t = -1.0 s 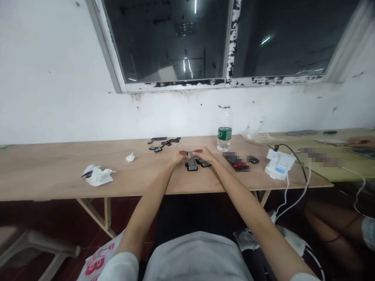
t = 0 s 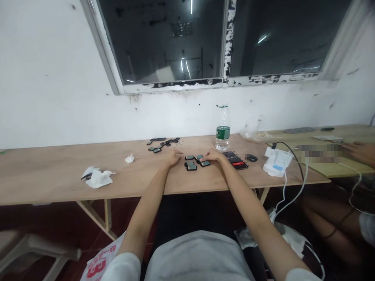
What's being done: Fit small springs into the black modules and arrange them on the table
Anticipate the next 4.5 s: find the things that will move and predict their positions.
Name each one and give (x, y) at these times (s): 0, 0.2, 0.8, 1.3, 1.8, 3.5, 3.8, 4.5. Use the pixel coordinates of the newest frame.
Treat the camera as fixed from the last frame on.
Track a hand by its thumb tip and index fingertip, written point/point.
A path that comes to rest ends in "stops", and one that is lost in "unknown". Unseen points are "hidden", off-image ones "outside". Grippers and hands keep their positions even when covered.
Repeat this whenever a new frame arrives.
small black module with grey face: (189, 163) (189, 163) (189, 163) (189, 163) (189, 163) (189, 158) (188, 158) (191, 153)
left hand: (183, 155)/(183, 155) (181, 159)/(181, 157) (182, 158)/(182, 157) (184, 154)/(185, 152) (190, 153)/(191, 152) (183, 159)/(180, 158) unknown
right hand: (200, 163)/(207, 161) (201, 162)/(207, 161) (199, 161)/(206, 159) (198, 150)/(200, 149) (193, 151)/(195, 152) (191, 165)/(191, 164) (190, 162)/(192, 159) (191, 152)/(194, 153)

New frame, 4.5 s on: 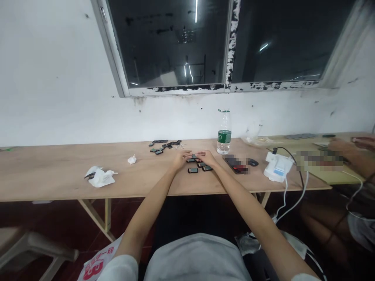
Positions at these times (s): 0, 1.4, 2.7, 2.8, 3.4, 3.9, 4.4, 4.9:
small black module with grey face: (193, 155) (192, 164) stops
left hand: (192, 156)/(192, 156) (193, 166)/(192, 164) (192, 157)/(195, 157) (192, 157)/(195, 157) (190, 158)/(195, 156) (192, 157)/(195, 156) (181, 156)/(183, 156) (184, 161)/(183, 160)
right hand: (193, 154)/(195, 155) (201, 158)/(199, 157) (195, 155)/(197, 154) (195, 155)/(197, 154) (194, 154)/(197, 154) (194, 154)/(197, 154) (204, 157)/(204, 157) (202, 159)/(206, 161)

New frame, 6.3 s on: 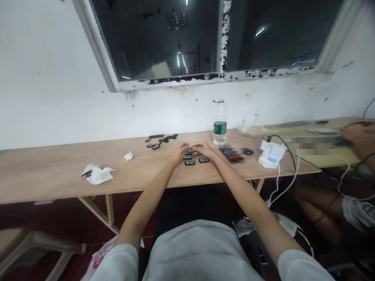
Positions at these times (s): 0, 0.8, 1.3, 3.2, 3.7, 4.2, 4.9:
small black module with grey face: (192, 151) (192, 149) (192, 148) (199, 155) stops
small black module with grey face: (204, 160) (204, 160) (204, 160) (203, 160) (199, 156) (194, 152) (194, 150)
left hand: (187, 149)/(191, 149) (187, 151)/(192, 149) (187, 150)/(192, 148) (179, 150)/(178, 152) (187, 150)/(188, 152) (190, 152)/(194, 152) (187, 154)/(195, 149)
right hand: (192, 148)/(192, 146) (193, 147)/(193, 146) (193, 146)/(193, 145) (200, 161)/(207, 161) unknown

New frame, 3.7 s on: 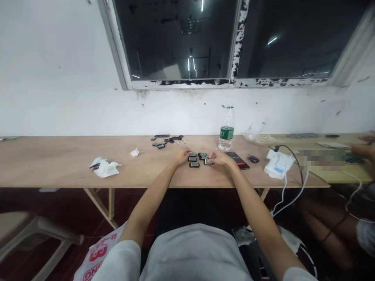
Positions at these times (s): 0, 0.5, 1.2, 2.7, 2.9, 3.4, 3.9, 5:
small black module with grey face: (194, 165) (194, 165) (194, 165) (194, 165) (194, 164) (194, 164) (193, 164) (197, 152)
left hand: (192, 152)/(193, 154) (195, 154)/(199, 155) (192, 155)/(200, 152) (182, 156)/(180, 155) (182, 156)/(180, 155) (187, 147)/(188, 146) (191, 151)/(191, 154) (193, 153)/(197, 152)

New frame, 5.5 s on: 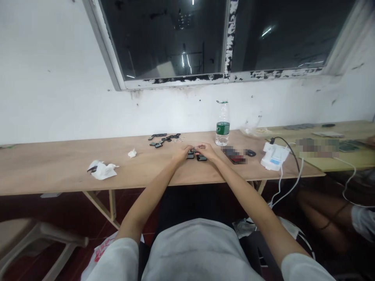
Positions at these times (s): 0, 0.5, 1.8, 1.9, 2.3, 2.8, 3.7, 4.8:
small black module with grey face: (190, 156) (190, 156) (190, 156) (190, 156) (190, 156) (189, 156) (192, 149) (192, 147)
small black module with grey face: (193, 149) (194, 149) (192, 160) stops
left hand: (188, 152)/(195, 149) (189, 153)/(195, 150) (179, 147)/(179, 146) (178, 149)/(178, 147) (181, 153)/(180, 154) (180, 155)/(181, 154) (187, 150)/(193, 147) (187, 150)/(192, 146)
right hand: (193, 147)/(196, 148) (192, 148)/(196, 149) (191, 158)/(193, 159) (192, 159)/(193, 159) (193, 155)/(191, 156) (191, 157)/(192, 157) (191, 145)/(193, 146) (191, 144)/(193, 146)

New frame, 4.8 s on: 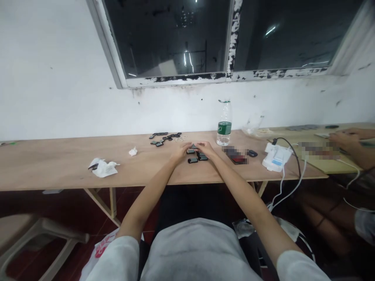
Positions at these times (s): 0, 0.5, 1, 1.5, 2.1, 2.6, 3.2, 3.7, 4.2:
small black module with grey face: (193, 147) (192, 154) stops
left hand: (188, 149)/(193, 146) (178, 143)/(181, 142) (175, 154)/(176, 151) (179, 153)/(177, 152) (181, 147)/(182, 148) (186, 147)/(190, 146) (187, 148)/(192, 146) (185, 149)/(191, 146) (188, 148)/(191, 146)
right hand: (192, 144)/(194, 145) (190, 151)/(193, 151) (192, 153)/(191, 155) (193, 150)/(191, 153) (195, 152)/(192, 150) (191, 147)/(190, 145) (191, 145)/(193, 144) stops

